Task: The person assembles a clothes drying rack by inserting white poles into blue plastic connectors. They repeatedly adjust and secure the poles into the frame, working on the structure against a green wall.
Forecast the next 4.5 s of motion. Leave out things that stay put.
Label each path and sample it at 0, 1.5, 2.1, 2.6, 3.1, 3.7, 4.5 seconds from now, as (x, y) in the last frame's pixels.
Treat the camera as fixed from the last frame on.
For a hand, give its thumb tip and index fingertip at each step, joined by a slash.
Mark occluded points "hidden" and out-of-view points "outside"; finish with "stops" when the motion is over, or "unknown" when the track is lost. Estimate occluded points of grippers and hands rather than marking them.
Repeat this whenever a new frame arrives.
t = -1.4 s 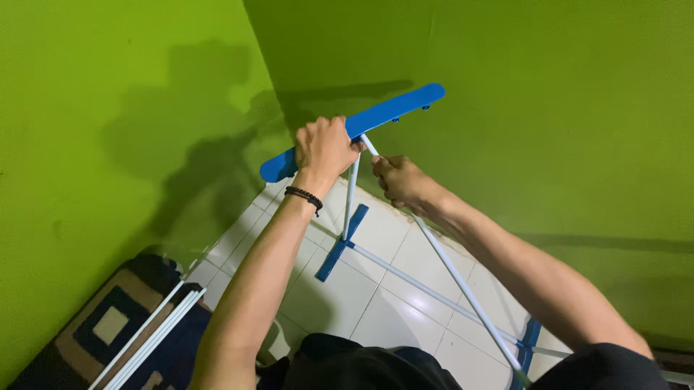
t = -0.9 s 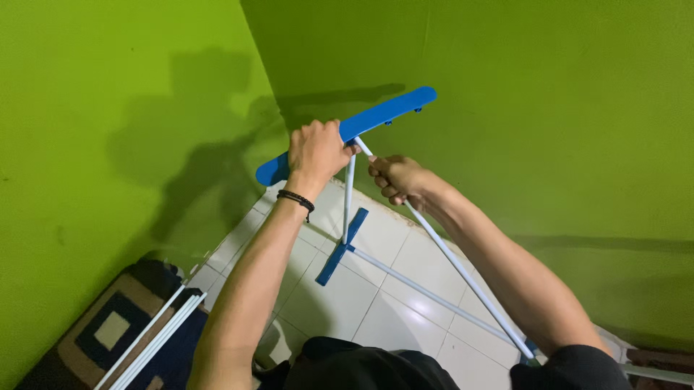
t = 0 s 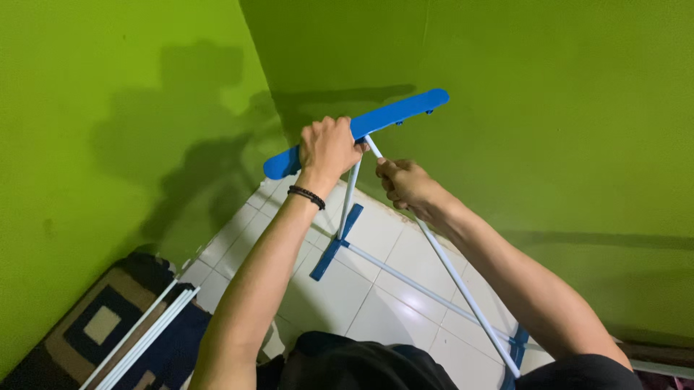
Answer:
long blue plastic connector: (357, 127) (350, 125) (348, 128) (343, 138) (328, 138) stops
long white pole: (440, 252) (444, 246) (451, 258) (471, 266) (496, 263) (476, 246) (489, 242)
left hand: (365, 143)/(346, 132) (357, 139)/(341, 133) (362, 150)/(339, 126) (350, 153)/(341, 122) (323, 159)/(320, 126) (325, 154)/(310, 145) (330, 152)/(312, 147)
right hand: (380, 158)/(384, 178) (380, 149)/(391, 170) (394, 192)/(396, 187) (407, 209)/(412, 206) (402, 196)/(410, 190) (357, 170)/(369, 174) (359, 165)/(375, 179)

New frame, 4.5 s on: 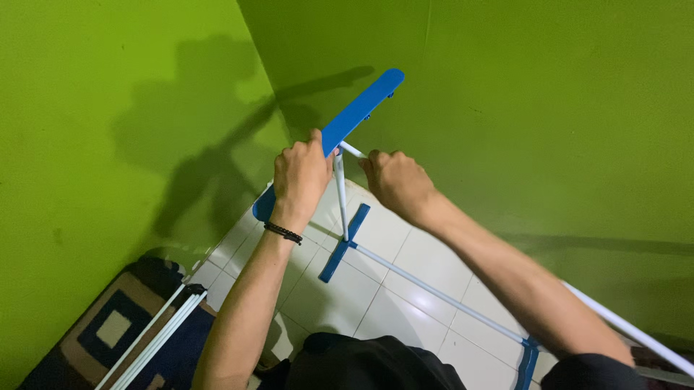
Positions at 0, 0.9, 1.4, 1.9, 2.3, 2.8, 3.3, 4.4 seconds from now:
long white pole: (493, 237) (482, 242) (477, 245) (475, 253) (481, 256) (480, 258) (497, 248) (493, 255)
right hand: (363, 161)/(380, 174) (360, 163)/(374, 169) (362, 164)/(376, 173) (364, 166)/(378, 173) (366, 165)/(380, 174) (370, 167)/(382, 175) (371, 163)/(386, 175) (376, 167)/(388, 184)

